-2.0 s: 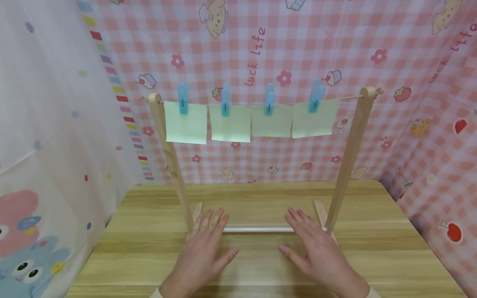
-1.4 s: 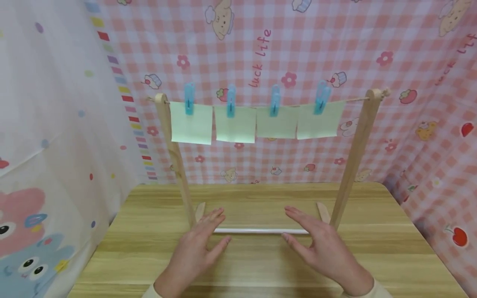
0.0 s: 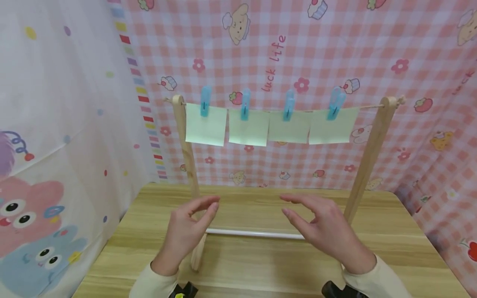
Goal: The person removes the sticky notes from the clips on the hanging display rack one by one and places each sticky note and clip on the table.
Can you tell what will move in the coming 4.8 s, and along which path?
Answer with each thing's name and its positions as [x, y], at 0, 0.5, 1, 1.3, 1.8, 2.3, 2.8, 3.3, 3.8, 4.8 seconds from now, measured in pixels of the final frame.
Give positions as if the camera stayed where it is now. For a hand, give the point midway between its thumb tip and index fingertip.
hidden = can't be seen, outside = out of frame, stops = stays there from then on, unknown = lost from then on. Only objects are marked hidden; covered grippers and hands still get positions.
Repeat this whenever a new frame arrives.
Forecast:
left hand: [218, 200] [216, 191] [214, 182] [214, 176] [213, 164] [212, 157] [211, 150] [208, 143] [209, 141] [211, 140]
right hand: [280, 202] [275, 194] [272, 185] [269, 180] [263, 170] [249, 157] [239, 141] [227, 123] [217, 106] [204, 90]

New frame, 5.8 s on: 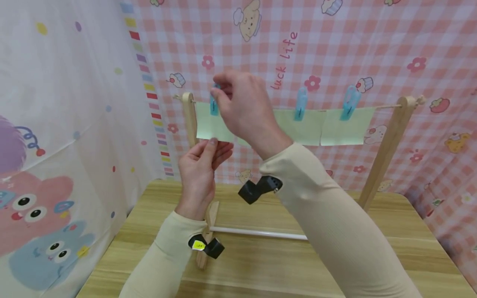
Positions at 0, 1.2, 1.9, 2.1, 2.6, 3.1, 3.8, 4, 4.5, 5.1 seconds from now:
pale green sticky note: [215, 123] [216, 127] [216, 149] [216, 157] [216, 178] [219, 198] [225, 216] [225, 219] [226, 222] [229, 232]
blue plastic clothespin: [215, 101] [217, 93] [219, 102] [223, 110] [240, 137] [259, 162] [275, 181] [278, 187] [285, 197] [303, 213]
left hand: [219, 137] [219, 143] [216, 164] [216, 172] [215, 191] [217, 208] [221, 226] [221, 227] [222, 231] [224, 239]
right hand: [211, 89] [210, 75] [218, 90] [223, 100] [239, 133] [258, 159] [277, 179] [281, 185] [288, 195] [303, 209]

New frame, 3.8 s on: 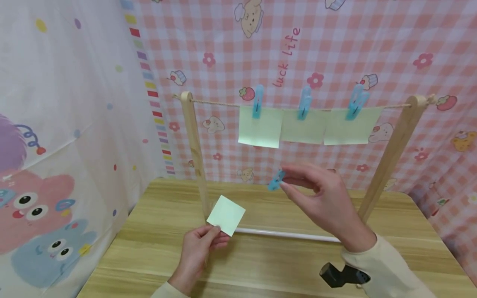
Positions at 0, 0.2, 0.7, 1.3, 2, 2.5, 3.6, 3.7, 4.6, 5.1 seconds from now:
pale green sticky note: [226, 215] [227, 217] [227, 221] [230, 231] [230, 239] [230, 243] [242, 247] stops
blue plastic clothespin: [277, 180] [280, 186] [287, 197] [305, 213] [311, 239] [313, 254] [313, 264] stops
left hand: [222, 225] [222, 226] [223, 230] [225, 238] [225, 246] [226, 249] [222, 256] [222, 256] [223, 231] [220, 220]
right hand: [279, 178] [283, 184] [290, 194] [305, 209] [312, 235] [314, 249] [316, 256] [317, 256] [314, 235] [314, 225]

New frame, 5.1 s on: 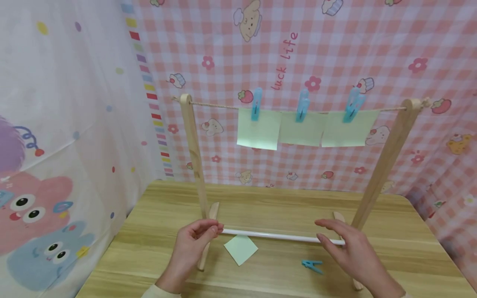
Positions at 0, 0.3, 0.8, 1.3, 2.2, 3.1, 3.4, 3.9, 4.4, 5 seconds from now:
left hand: [219, 222] [216, 218] [218, 211] [221, 208] [222, 198] [225, 185] [226, 181] [231, 173] [234, 167] [235, 156]
right hand: [312, 227] [310, 220] [305, 210] [302, 199] [294, 183] [290, 171] [289, 168] [289, 153] [287, 140] [278, 124]

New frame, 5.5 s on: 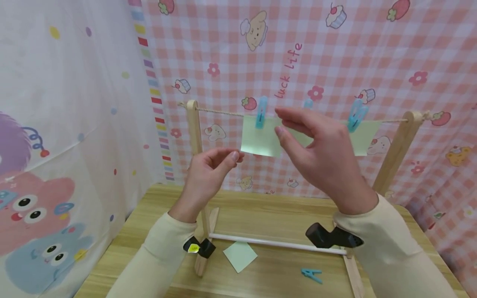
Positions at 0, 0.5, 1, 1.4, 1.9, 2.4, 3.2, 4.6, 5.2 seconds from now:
pale green sticky note: [262, 136] [262, 136] [263, 136] [264, 136] [263, 136] [263, 136] [262, 137] [253, 143] [248, 150]
blue plastic clothespin: [262, 113] [262, 113] [262, 113] [262, 112] [262, 113] [262, 113] [261, 113] [265, 111] [272, 117]
left hand: [238, 154] [241, 147] [244, 147] [246, 147] [245, 147] [245, 148] [242, 148] [235, 152] [231, 159]
right hand: [275, 122] [268, 111] [265, 107] [262, 103] [259, 103] [259, 104] [258, 102] [263, 99] [273, 109]

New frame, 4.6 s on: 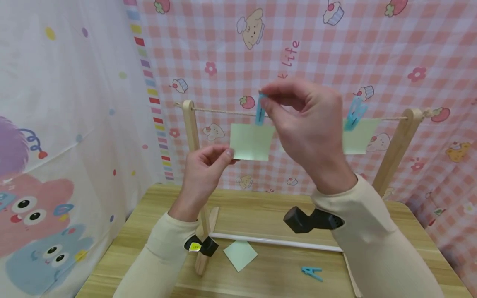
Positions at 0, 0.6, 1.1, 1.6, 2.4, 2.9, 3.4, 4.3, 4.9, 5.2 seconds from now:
pale green sticky note: [250, 142] [246, 149] [241, 156] [239, 163] [236, 177] [233, 187] [232, 196] [232, 210] [230, 220] [227, 224]
blue plastic clothespin: [261, 109] [269, 116] [277, 128] [281, 142] [286, 171] [292, 186] [295, 196] [301, 215] [303, 223] [304, 227]
left hand: [233, 151] [229, 158] [226, 165] [223, 172] [221, 186] [219, 195] [219, 202] [219, 215] [217, 225] [215, 228]
right hand: [259, 98] [269, 107] [279, 122] [282, 135] [287, 168] [291, 181] [293, 192] [297, 207] [298, 216] [300, 219]

